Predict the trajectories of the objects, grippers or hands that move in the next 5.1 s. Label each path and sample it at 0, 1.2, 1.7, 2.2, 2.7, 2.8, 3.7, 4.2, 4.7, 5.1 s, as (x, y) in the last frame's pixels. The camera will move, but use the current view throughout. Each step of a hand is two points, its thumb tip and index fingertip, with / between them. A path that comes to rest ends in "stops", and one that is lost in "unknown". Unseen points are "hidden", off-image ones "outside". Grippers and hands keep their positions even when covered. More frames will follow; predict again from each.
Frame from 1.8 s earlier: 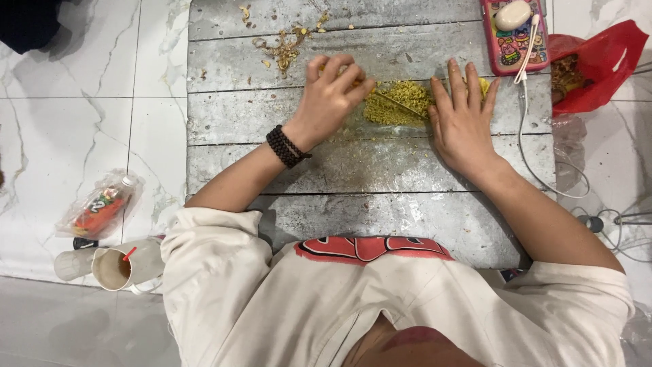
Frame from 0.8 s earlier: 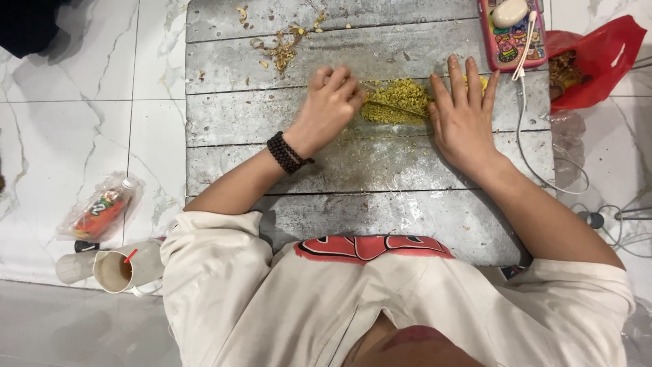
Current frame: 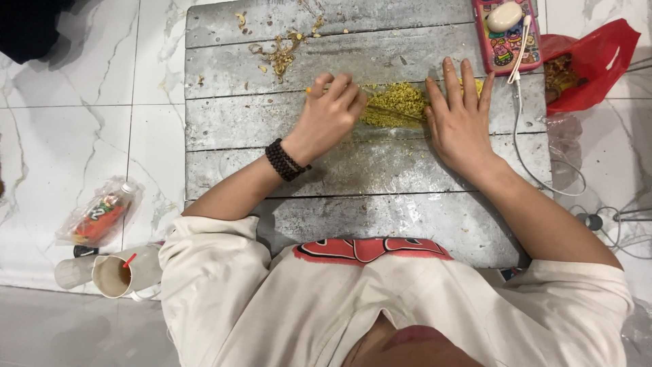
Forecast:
yellow-handled knife: (372, 107) (369, 111) (371, 123) (370, 109) (371, 110) (370, 107) (366, 105) (367, 108) (372, 102) (372, 105)
left hand: (358, 104)/(360, 94) (356, 109)/(359, 99) (346, 130)/(353, 117) (353, 106)/(357, 96) (358, 102)/(361, 93) (357, 103)/(360, 93) (358, 97)/(362, 99) (358, 97)/(364, 99) (359, 93)/(370, 91) (364, 103)/(368, 95)

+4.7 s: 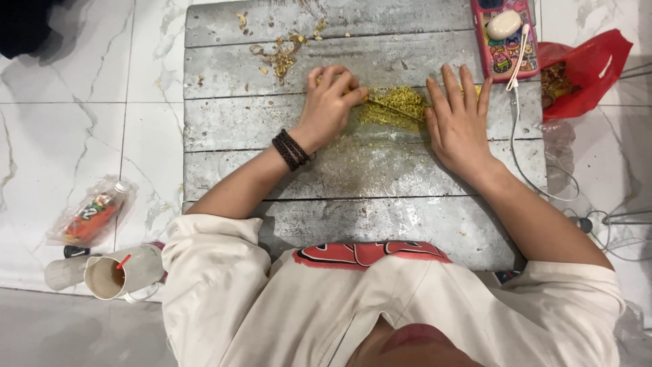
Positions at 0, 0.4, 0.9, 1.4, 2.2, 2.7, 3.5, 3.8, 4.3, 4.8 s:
yellow-handled knife: (374, 102) (373, 105) (371, 109) (370, 112) (365, 113) (368, 104) (370, 106) (368, 110) (360, 128) (363, 129)
left hand: (357, 93)/(368, 91) (362, 104)/(366, 95) (356, 110)/(363, 97) (356, 113)/(362, 100) (350, 111)/(353, 98) (356, 93)/(361, 88) (359, 99)/(364, 91) (358, 97)/(357, 100) (361, 4)/outside (343, 133)/(348, 115)
right hand: (426, 112)/(429, 80) (424, 110)/(429, 78) (428, 110)/(433, 77) (428, 109)/(434, 78) (423, 110)/(428, 78) (422, 115)/(425, 83) (423, 114)/(427, 80) (424, 110)/(423, 85) (423, 120)/(423, 91) (417, 139)/(422, 133)

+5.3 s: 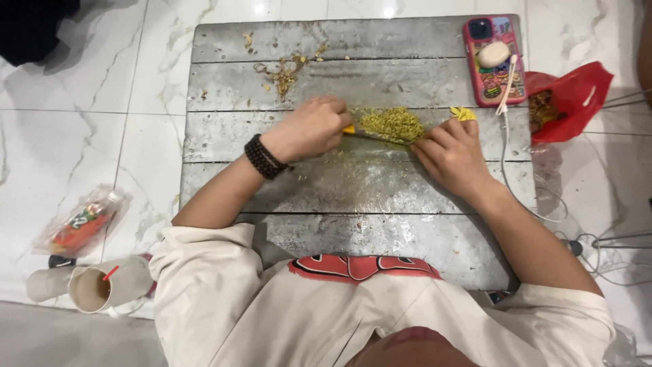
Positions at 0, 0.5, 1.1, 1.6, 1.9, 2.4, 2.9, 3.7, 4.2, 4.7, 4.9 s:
yellow-handled knife: (363, 133) (364, 109) (371, 120) (352, 116) (327, 122) (369, 126) (379, 135) (374, 128) stops
left hand: (340, 129)/(345, 122) (345, 99)/(358, 95) (346, 112)/(348, 115) (320, 114)/(322, 115) (307, 139)/(304, 132) (348, 160)/(352, 140) (347, 142)/(361, 128) (347, 121)/(353, 121) (352, 121)/(356, 123) (351, 121)/(358, 113) (353, 123)/(356, 112)
right hand: (414, 143)/(419, 143) (412, 135)/(418, 136) (423, 132)/(429, 132) (407, 140)/(414, 130) (416, 138)/(421, 109) (424, 133)/(423, 113) (428, 132)/(432, 118) (423, 138)/(424, 137) (423, 140)/(427, 138) (432, 137)/(428, 136) (435, 138)/(429, 137)

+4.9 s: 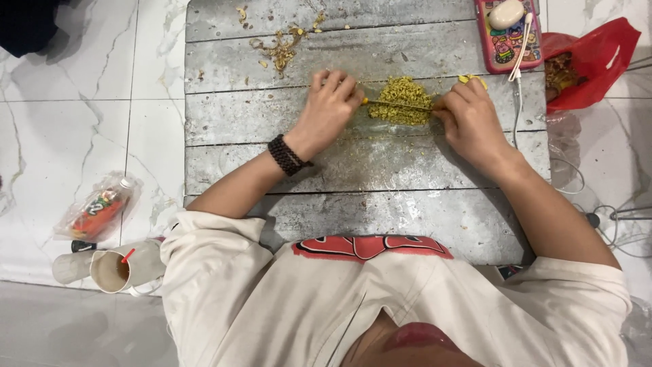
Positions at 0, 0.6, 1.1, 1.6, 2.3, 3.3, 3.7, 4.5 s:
yellow-handled knife: (378, 103) (385, 97) (384, 112) (382, 115) (380, 121) (380, 124) (383, 121) (377, 124)
left hand: (356, 100)/(359, 88) (365, 97)/(365, 87) (359, 110)/(362, 109) (359, 109)/(358, 110) (352, 119)/(359, 118) (357, 119)/(359, 118) (357, 116)/(363, 115) (356, 116)/(357, 116)
right hand: (444, 112)/(438, 111) (444, 112)/(438, 112) (436, 123)/(442, 121) (436, 126)/(442, 123) (438, 125)/(448, 121) (443, 123)/(448, 125) (439, 130)/(448, 129) (435, 126)/(441, 127)

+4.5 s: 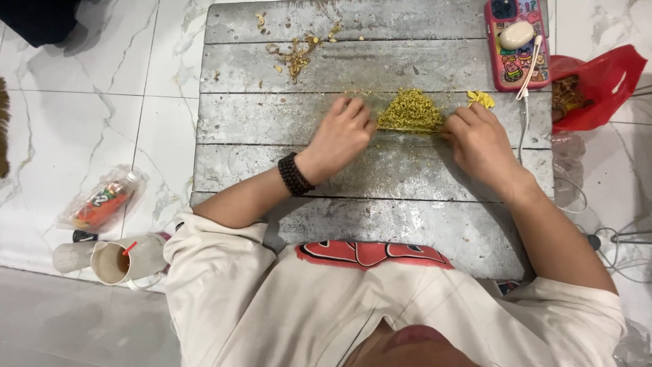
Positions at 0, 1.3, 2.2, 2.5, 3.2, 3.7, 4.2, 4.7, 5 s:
yellow-handled knife: (387, 129) (391, 128) (389, 128) (388, 125) (386, 121) (387, 121) (387, 122) (389, 118) (393, 114)
left hand: (367, 121)/(368, 121) (372, 123)/(375, 122) (371, 123)/(375, 121) (368, 119)/(374, 118) (364, 115)/(373, 114) (370, 116)/(375, 116) (364, 116)/(375, 113) (365, 113)/(375, 110) (370, 106)/(381, 106)

